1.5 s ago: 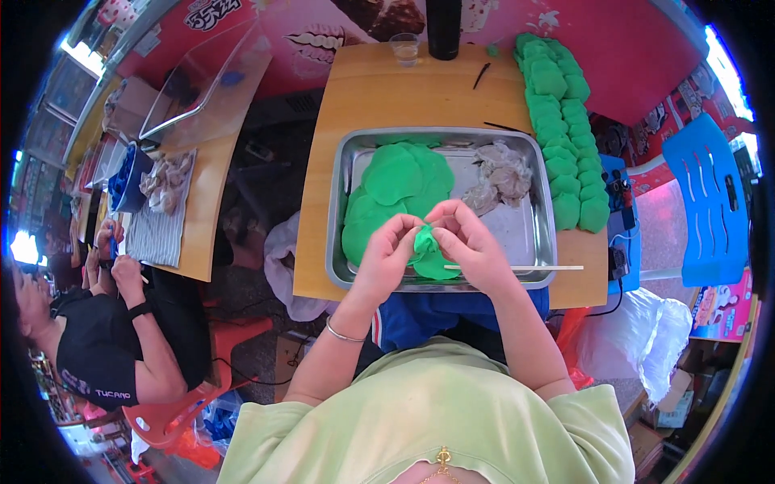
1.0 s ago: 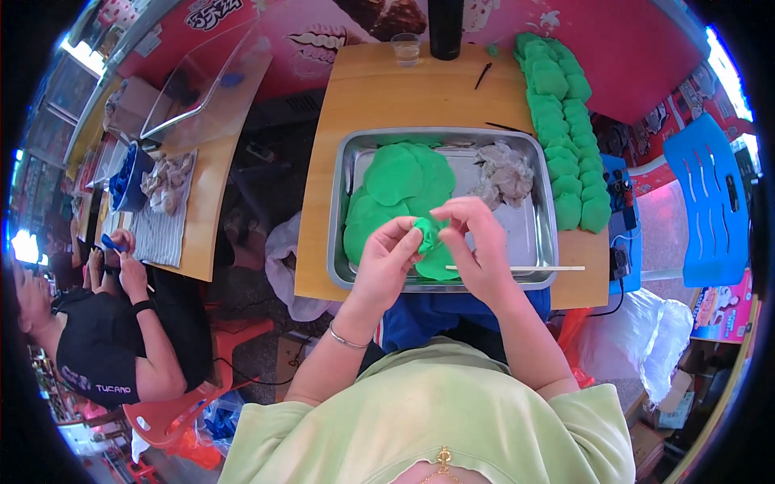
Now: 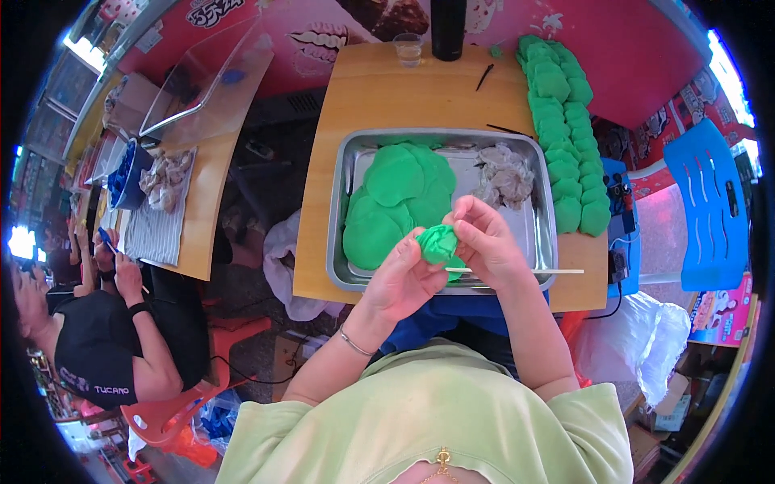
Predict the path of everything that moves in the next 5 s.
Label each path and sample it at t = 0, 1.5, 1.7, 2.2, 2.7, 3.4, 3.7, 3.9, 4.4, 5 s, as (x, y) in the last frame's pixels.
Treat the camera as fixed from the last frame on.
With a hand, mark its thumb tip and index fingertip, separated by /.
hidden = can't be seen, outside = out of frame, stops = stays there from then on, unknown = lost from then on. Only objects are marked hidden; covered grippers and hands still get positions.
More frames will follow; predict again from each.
green fabric piece: (437, 244) (442, 231) (442, 230) (447, 237) (440, 227) (444, 240) (448, 237) (449, 248) (443, 252) (423, 243)
wooden chopstick: (516, 271) (516, 271) (516, 271) (516, 271) (516, 271) (516, 271) (516, 271) (516, 271) (516, 271) (514, 246)
left hand: (417, 233)/(431, 233) (432, 237)/(434, 239) (426, 229)/(429, 231) (436, 245)/(450, 231) (431, 228)/(431, 206) (411, 222)/(413, 217) (434, 240)/(434, 227) (440, 245)/(440, 234) (428, 240)/(430, 235) (409, 234)/(415, 218)
right hand: (462, 216)/(465, 214) (464, 203)/(465, 205) (464, 202)/(463, 197) (465, 202)/(462, 192) (465, 218)/(470, 213) (473, 237)/(477, 232) (472, 247)/(481, 229) (472, 265)/(491, 225) (484, 261)/(497, 241) (542, 254)/(539, 247)

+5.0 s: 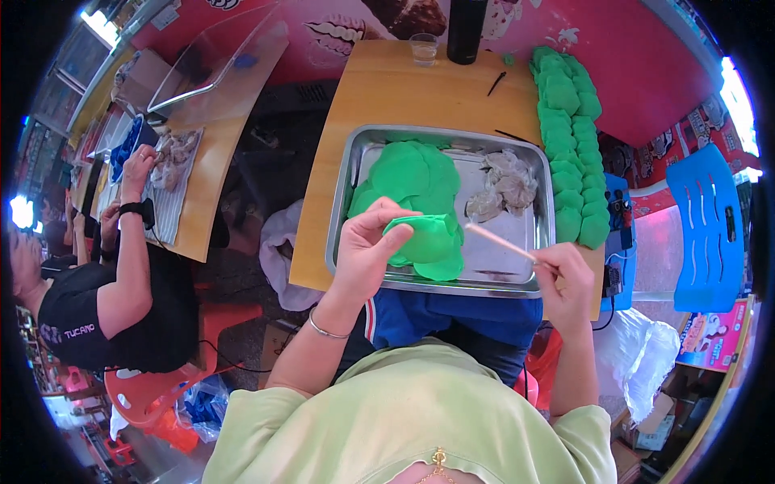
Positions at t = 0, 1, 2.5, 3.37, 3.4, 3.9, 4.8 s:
green fabric piece: (426, 238) (422, 247) (422, 275) (421, 281) (420, 285) (425, 286) (455, 248)
wooden chopstick: (515, 249) (470, 262) (468, 278) (471, 292) (470, 295) (470, 280) (475, 277)
left hand: (413, 228)/(420, 213) (404, 238)/(427, 219) (435, 268)/(437, 235) (413, 237)/(460, 245) (407, 243)/(462, 249) (435, 283)/(465, 246) (430, 236)/(427, 235)
right hand: (541, 260)/(538, 253) (484, 283)/(483, 275) (480, 287)/(478, 279) (479, 298)/(474, 292) (480, 298)/(474, 293) (482, 286)/(478, 277) (480, 282)/(471, 273)

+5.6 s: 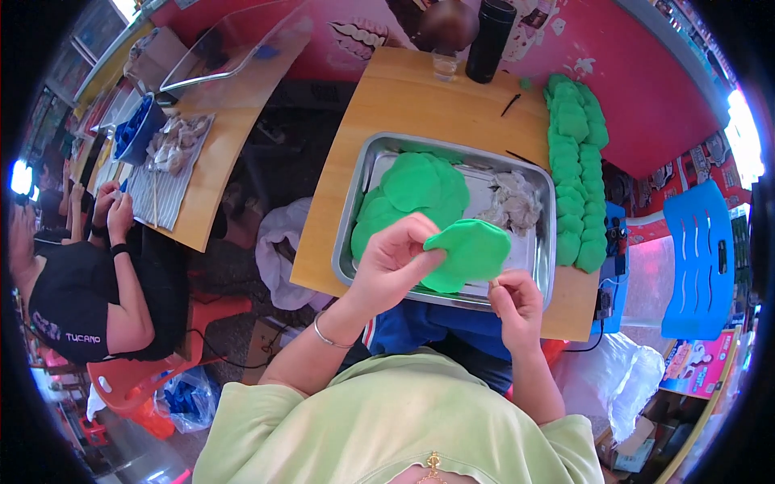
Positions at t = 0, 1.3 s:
green fabric piece: (470, 250) (449, 268)
wooden chopstick: (494, 282) (479, 289)
right hand: (496, 287)/(493, 279) (483, 300)/(479, 293)

